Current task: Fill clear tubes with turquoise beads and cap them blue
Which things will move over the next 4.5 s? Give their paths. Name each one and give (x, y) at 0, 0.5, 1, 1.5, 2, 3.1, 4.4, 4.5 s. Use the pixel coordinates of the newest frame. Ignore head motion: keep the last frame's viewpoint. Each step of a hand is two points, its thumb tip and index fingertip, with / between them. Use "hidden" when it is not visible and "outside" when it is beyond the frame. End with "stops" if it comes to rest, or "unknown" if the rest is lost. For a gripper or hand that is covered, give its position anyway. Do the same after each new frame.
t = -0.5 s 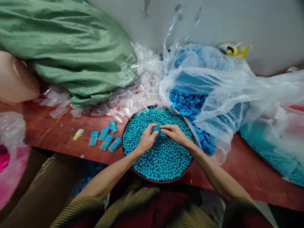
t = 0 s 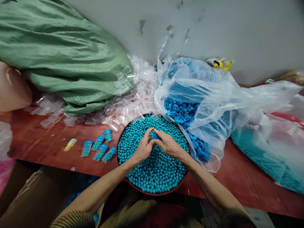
clear tube of turquoise beads: (153, 137) (153, 143) (102, 142) (85, 138) stops
blue cap: (153, 135) (150, 142) (109, 144) (77, 145) stops
bunch of clear tubes: hidden hidden hidden (127, 119) (144, 130) (151, 133) (152, 143) (153, 144)
left hand: (155, 140)/(154, 129) (156, 141)/(157, 140) (107, 142)/(107, 135) (110, 149)/(114, 141) (117, 125)/(115, 121) (147, 124)/(152, 119) (151, 143)/(147, 138) (150, 143)/(148, 140)
right hand: (153, 142)/(150, 131) (149, 155)/(151, 132) (157, 144)/(154, 133) (124, 130)/(120, 122) (143, 131)/(140, 128) (162, 130)/(155, 123) (160, 146)/(156, 141) (160, 145)/(156, 140)

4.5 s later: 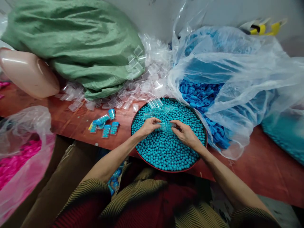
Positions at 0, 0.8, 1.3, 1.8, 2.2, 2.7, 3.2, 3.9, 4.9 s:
bunch of clear tubes: (165, 127) (164, 128) (154, 134) (156, 129) (159, 131) (160, 133) (163, 131) stops
left hand: (162, 126)/(160, 123) (170, 135)/(166, 126) (155, 139)/(158, 133) (155, 136)/(158, 128) (158, 140)/(161, 127) (162, 140)/(161, 131) (163, 139)/(164, 127) stops
right hand: (173, 128)/(168, 123) (166, 131)/(165, 128) (152, 118)/(150, 114) (160, 128)/(154, 125) (162, 118)/(160, 116) (170, 121)/(168, 117) (167, 128)/(164, 128) (175, 110)/(172, 109) (162, 117)/(158, 114)

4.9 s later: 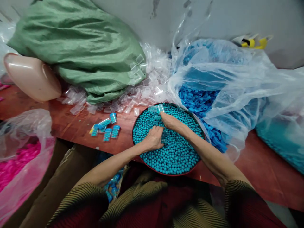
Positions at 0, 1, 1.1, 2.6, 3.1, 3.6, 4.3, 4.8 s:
bunch of clear tubes: (163, 136) (166, 135) (166, 135) (166, 127) (153, 131) (156, 130) (164, 126) (163, 125)
handful of turquoise beads: hidden hidden hidden hidden hidden (176, 119) (168, 120) (164, 123)
left hand: (162, 144)/(164, 132) (169, 146)/(168, 123) (169, 147)/(167, 122) (163, 140)/(163, 119) (153, 140)/(151, 120) (156, 138)/(152, 119) (170, 130)/(162, 114) (164, 136)/(158, 116)
right hand: (162, 121)/(159, 118) (165, 119)/(162, 111) (165, 120)/(160, 111) (170, 162)/(163, 152) (167, 135)/(162, 128) (172, 111)/(170, 114) (168, 110)/(163, 112) (157, 125)/(156, 116)

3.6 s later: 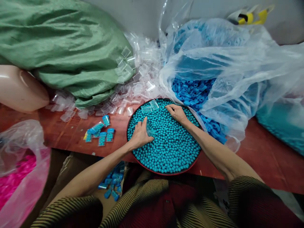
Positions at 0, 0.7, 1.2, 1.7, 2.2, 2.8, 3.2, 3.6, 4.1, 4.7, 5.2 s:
bunch of clear tubes: (150, 130) (158, 124) (157, 124) (155, 127) (156, 122) (154, 126) stops
handful of turquoise beads: (172, 115) (163, 117) (159, 120) hidden hidden hidden hidden hidden hidden hidden hidden
handful of blue caps: hidden hidden hidden (187, 97) (172, 110) (171, 113) stops
clear tube of turquoise beads: hidden hidden hidden hidden hidden (158, 133) (158, 141) (164, 147) (165, 147) (161, 149) (158, 141)
left hand: (152, 137)/(146, 117) (166, 127)/(156, 111) (161, 134)/(152, 114) (158, 135)/(155, 128) (160, 133)/(161, 127) (160, 135)/(160, 131) (153, 143)/(160, 140) (159, 150)/(164, 143) (142, 144)/(150, 139) (164, 152)/(166, 147) (159, 142)/(160, 139)
right hand: (167, 107)/(165, 110) (162, 106)/(157, 109) (151, 124)/(149, 114) (182, 87)/(183, 93) (167, 102)/(166, 100) (160, 136)/(156, 131) (170, 138)/(167, 135) (165, 141)/(165, 141) (165, 145)/(163, 147) (157, 146)/(159, 149) (165, 116)/(168, 111)

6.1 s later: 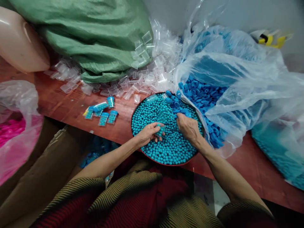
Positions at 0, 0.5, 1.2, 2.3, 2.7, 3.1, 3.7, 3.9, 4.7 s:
clear tube of turquoise beads: (160, 130) (163, 129) (164, 131) (164, 131) (165, 131) (165, 130) (167, 128) (166, 130) (166, 131)
blue cap: (179, 116) (165, 126) (165, 128) (162, 128) (162, 128) (164, 128) (164, 127) (163, 129) (162, 130)
left hand: (163, 127)/(164, 126) (164, 130)/(163, 128) stops
right hand: (179, 118)/(177, 120) (166, 129)/(161, 123) (169, 131)/(163, 127) (156, 142)/(161, 120) (156, 142)/(161, 123) (161, 134)/(160, 123) (164, 132)/(163, 126) (167, 129)/(163, 127) (157, 139)/(161, 125)

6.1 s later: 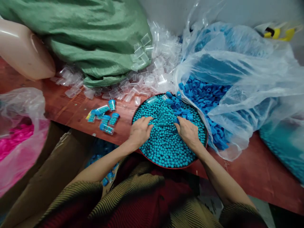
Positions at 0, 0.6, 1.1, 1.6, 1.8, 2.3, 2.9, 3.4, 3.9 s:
clear tube of turquoise beads: (153, 121) (164, 123) (165, 125) (165, 127) (165, 128) (164, 127) (164, 131) stops
blue cap: (178, 120) (169, 122) (168, 122) (168, 124) (168, 125) (166, 123) (165, 128) (168, 128) (165, 129)
left hand: (151, 124)/(151, 119) (165, 124)/(166, 123) (169, 127)/(168, 123) (167, 131)/(168, 122) (167, 131)/(168, 120) (167, 128)/(168, 119) (166, 131)/(167, 126) stops
right hand: (175, 124)/(176, 118) (172, 125)/(167, 119) (170, 124)/(166, 120) (172, 125)/(168, 121) (171, 126)/(166, 124) (170, 128)/(165, 124) (170, 133)/(164, 131) (171, 124)/(171, 119) (158, 140)/(164, 122)

